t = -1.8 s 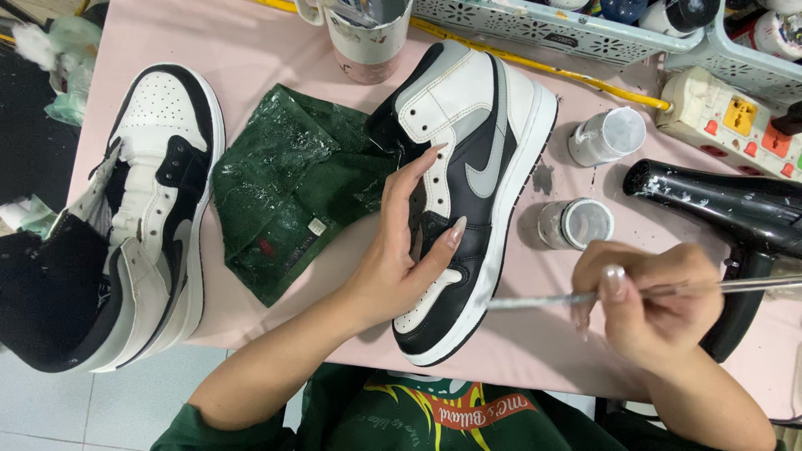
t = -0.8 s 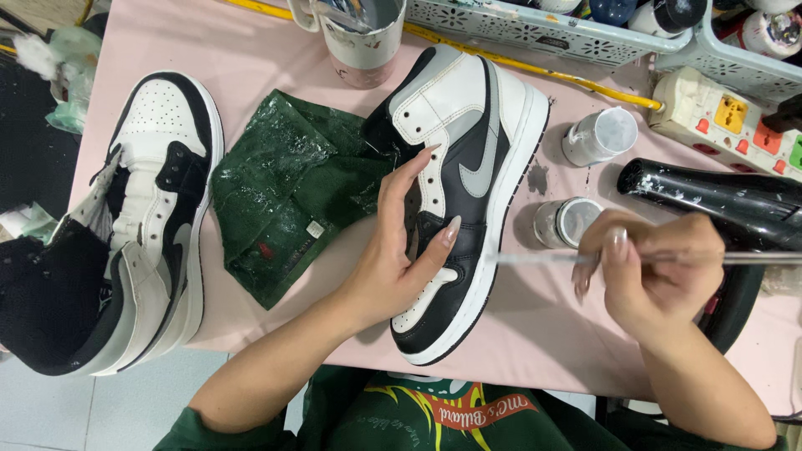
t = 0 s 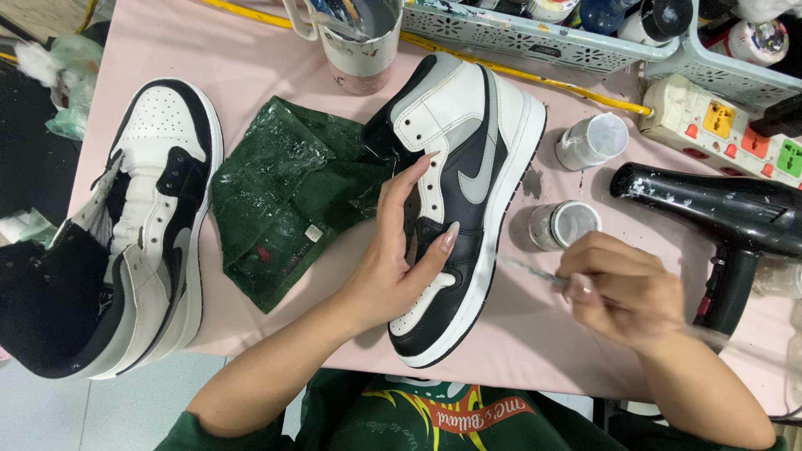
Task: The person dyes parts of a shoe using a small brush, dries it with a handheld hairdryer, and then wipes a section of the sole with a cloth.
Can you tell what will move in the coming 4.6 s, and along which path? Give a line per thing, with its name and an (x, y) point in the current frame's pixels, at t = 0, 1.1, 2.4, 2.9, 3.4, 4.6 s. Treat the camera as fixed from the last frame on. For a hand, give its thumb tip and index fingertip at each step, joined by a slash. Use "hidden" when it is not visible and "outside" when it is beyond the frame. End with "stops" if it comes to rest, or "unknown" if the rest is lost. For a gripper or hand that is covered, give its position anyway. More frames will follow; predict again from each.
black, white and grey high-top sneaker: (462, 210) (472, 208) (468, 229) (460, 230) (455, 230) (451, 230)
thin clear-handled paintbrush: (633, 309) (692, 251) (567, 315) stops
black hair dryer: (733, 219) (733, 219) (769, 216) (723, 313) (729, 320) (721, 294)
left hand: (449, 238)/(423, 160) (456, 244)/(477, 214) (456, 245)/(466, 207) (450, 251)/(461, 210) (443, 249)/(451, 199) (442, 247)/(435, 186)
right hand: (569, 268)/(588, 294) (698, 230)/(718, 237) (733, 288)/(746, 289) (765, 328)/(749, 351) (767, 325)/(751, 350) (759, 319)/(745, 346)

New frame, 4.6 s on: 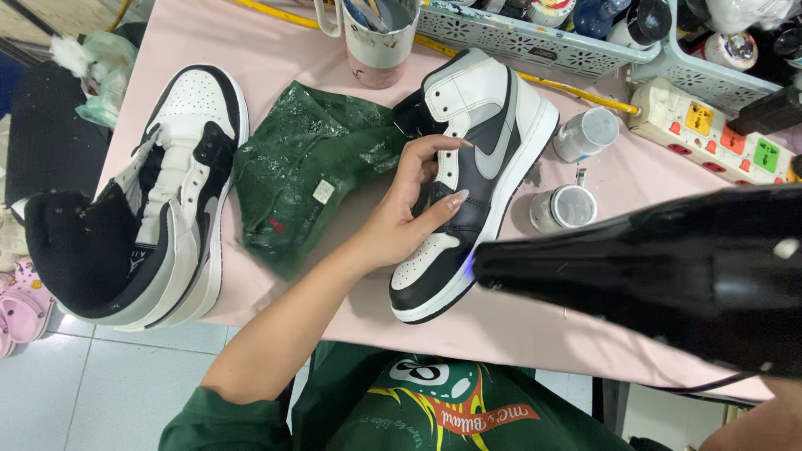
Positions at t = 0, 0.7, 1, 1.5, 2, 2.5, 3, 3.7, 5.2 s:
black, white and grey high-top sneaker: (471, 184) (469, 185) (470, 185) (468, 182) (467, 184) (465, 184) (468, 186) (464, 186) (484, 198)
black hair dryer: (708, 276) (710, 274) (730, 218) (709, 266) (709, 278) (709, 273) (732, 215) (699, 297) (769, 208)
left hand: (462, 201)/(458, 144) (444, 186)/(442, 136) (436, 184)/(442, 133) (430, 179)/(436, 133) (430, 180)/(433, 129) (430, 182)/(433, 125) (432, 185)/(436, 134) (431, 185)/(431, 134) (454, 207)/(441, 156)
right hand: (744, 299)/(732, 327) (744, 295)/(734, 325) (744, 290)/(732, 320) (741, 295)/(730, 326) (737, 293)/(727, 325) (741, 286)/(729, 319) (738, 279)/(727, 313) (739, 282)/(729, 317) (738, 272)/(740, 289)

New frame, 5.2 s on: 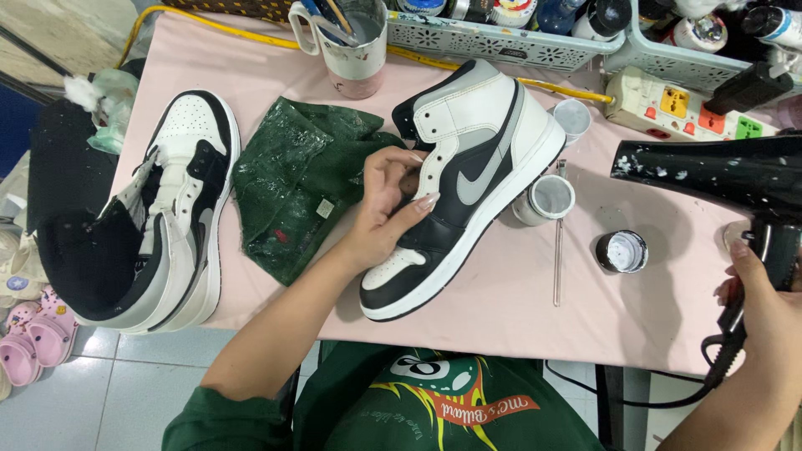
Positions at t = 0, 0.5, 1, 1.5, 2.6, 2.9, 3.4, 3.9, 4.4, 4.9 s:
black, white and grey high-top sneaker: (456, 192) (450, 179) (446, 173) (457, 176) (464, 176) (462, 170) (460, 169) (456, 170) (453, 168) (450, 165)
thin clear-handled paintbrush: (558, 233) (558, 233) (558, 233) (574, 236) (703, 115) (634, 95) (687, 108) (672, 88) (729, 148) (621, 194)
black hair dryer: (758, 185) (732, 180) (706, 165) stops
left hand: (429, 203)/(411, 155) (415, 178)/(400, 124) (423, 164)/(409, 112) (455, 159)/(443, 140) (455, 163)/(449, 133) (455, 158)/(449, 131) (456, 155)/(448, 131) (452, 154)/(446, 128) (447, 154)/(442, 128) (444, 155)/(441, 127)
right hand: (734, 253)/(739, 271) (710, 237)/(720, 242) (717, 243)/(742, 239) (567, 252)/(598, 223) (667, 107)/(680, 109) (612, 99)/(621, 98) (737, 79)/(733, 98) (635, 82)/(639, 97) (764, 125)/(744, 153) (605, 176)/(602, 191)

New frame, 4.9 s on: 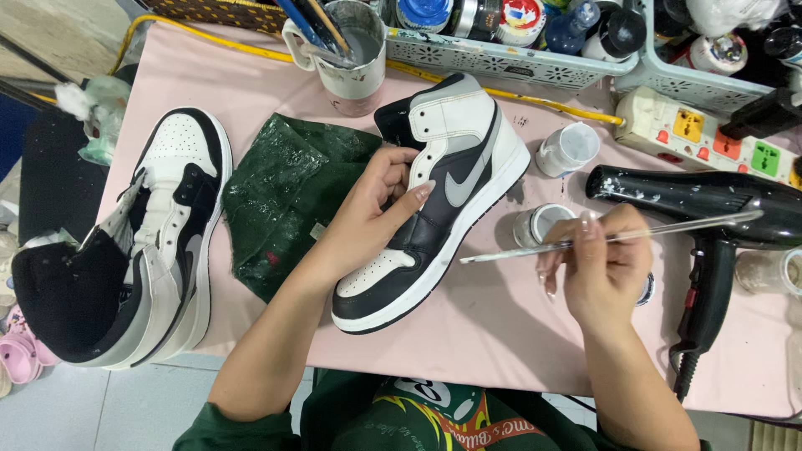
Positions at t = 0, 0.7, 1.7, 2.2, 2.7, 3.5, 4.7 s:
thin clear-handled paintbrush: (612, 238) (596, 241) (597, 258) (590, 288) (594, 296) (596, 261) (584, 271)
left hand: (427, 193)/(425, 162) (427, 192)/(424, 161) (427, 194)/(423, 162) (428, 195)/(425, 163) (429, 196)/(426, 164) (443, 237)/(417, 147) (445, 232)/(421, 145)
right hand: (594, 221)/(591, 235) (563, 228)/(567, 237) (571, 237)/(575, 246) (569, 270)/(574, 272) (556, 270)/(563, 272) (593, 249)/(598, 248) (580, 259)/(593, 260)

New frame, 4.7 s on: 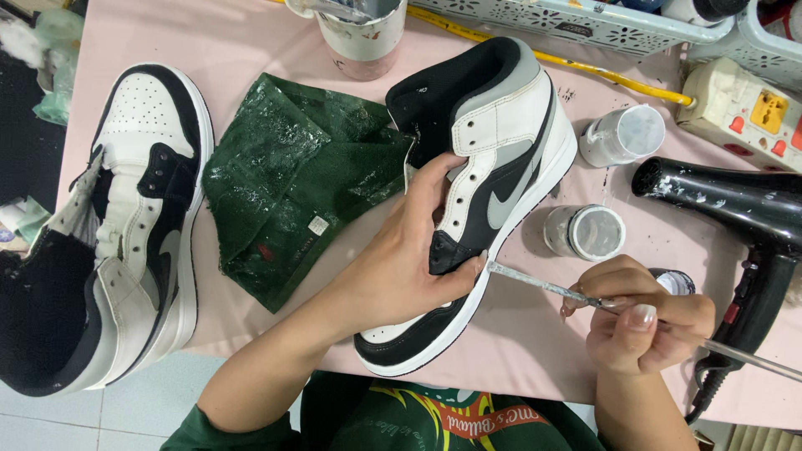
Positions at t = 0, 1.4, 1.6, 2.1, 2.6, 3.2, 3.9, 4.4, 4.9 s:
thin clear-handled paintbrush: (645, 319) (651, 317) (652, 320) (651, 324) (652, 322) (664, 275) (653, 258) (653, 259) (674, 291)
left hand: (483, 264)/(460, 154) (484, 267)/(461, 157) (483, 269)/(461, 157) (483, 267)/(461, 155) (483, 266)/(461, 154) (468, 253)/(450, 138) unknown
right hand: (642, 306)/(654, 303) (652, 302)/(657, 297) (648, 302)/(655, 298) (645, 308)/(651, 301) (640, 305)/(644, 298) (665, 253)/(661, 266) (623, 240)/(627, 246) (625, 239)/(633, 243) (674, 279)/(678, 276)

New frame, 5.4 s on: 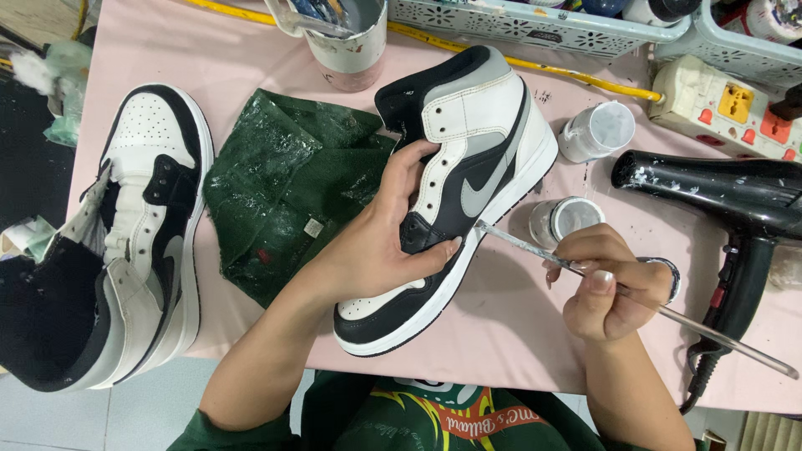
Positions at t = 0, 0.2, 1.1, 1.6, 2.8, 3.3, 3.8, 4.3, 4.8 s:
black, white and grey high-top sneaker: (449, 202) (448, 201) (450, 204) (451, 205) (451, 207) (447, 213) (439, 217) (432, 213) (434, 213)
thin clear-handled paintbrush: (637, 298) (634, 298) (645, 290) (639, 256) (572, 264) stops
black hair dryer: (747, 205) (747, 205) (747, 205) (747, 205) (747, 205) (783, 210) (800, 258) (727, 283) (760, 258)
left hand: (454, 249)/(436, 141) (453, 248)/(438, 141) (454, 250)/(440, 141) (451, 245)/(438, 136) (448, 243)/(439, 137) (448, 248)/(438, 141) (429, 207)/(434, 141) (421, 200)/(428, 138) (421, 201)/(427, 140)
right hand: (601, 274)/(607, 264) (595, 275)/(601, 267) (612, 267)/(620, 262) (604, 236)/(616, 241) (661, 295)/(682, 281) (732, 275)/(748, 274) (730, 325)/(790, 311) (670, 342)/(720, 338) (704, 323)/(752, 327)

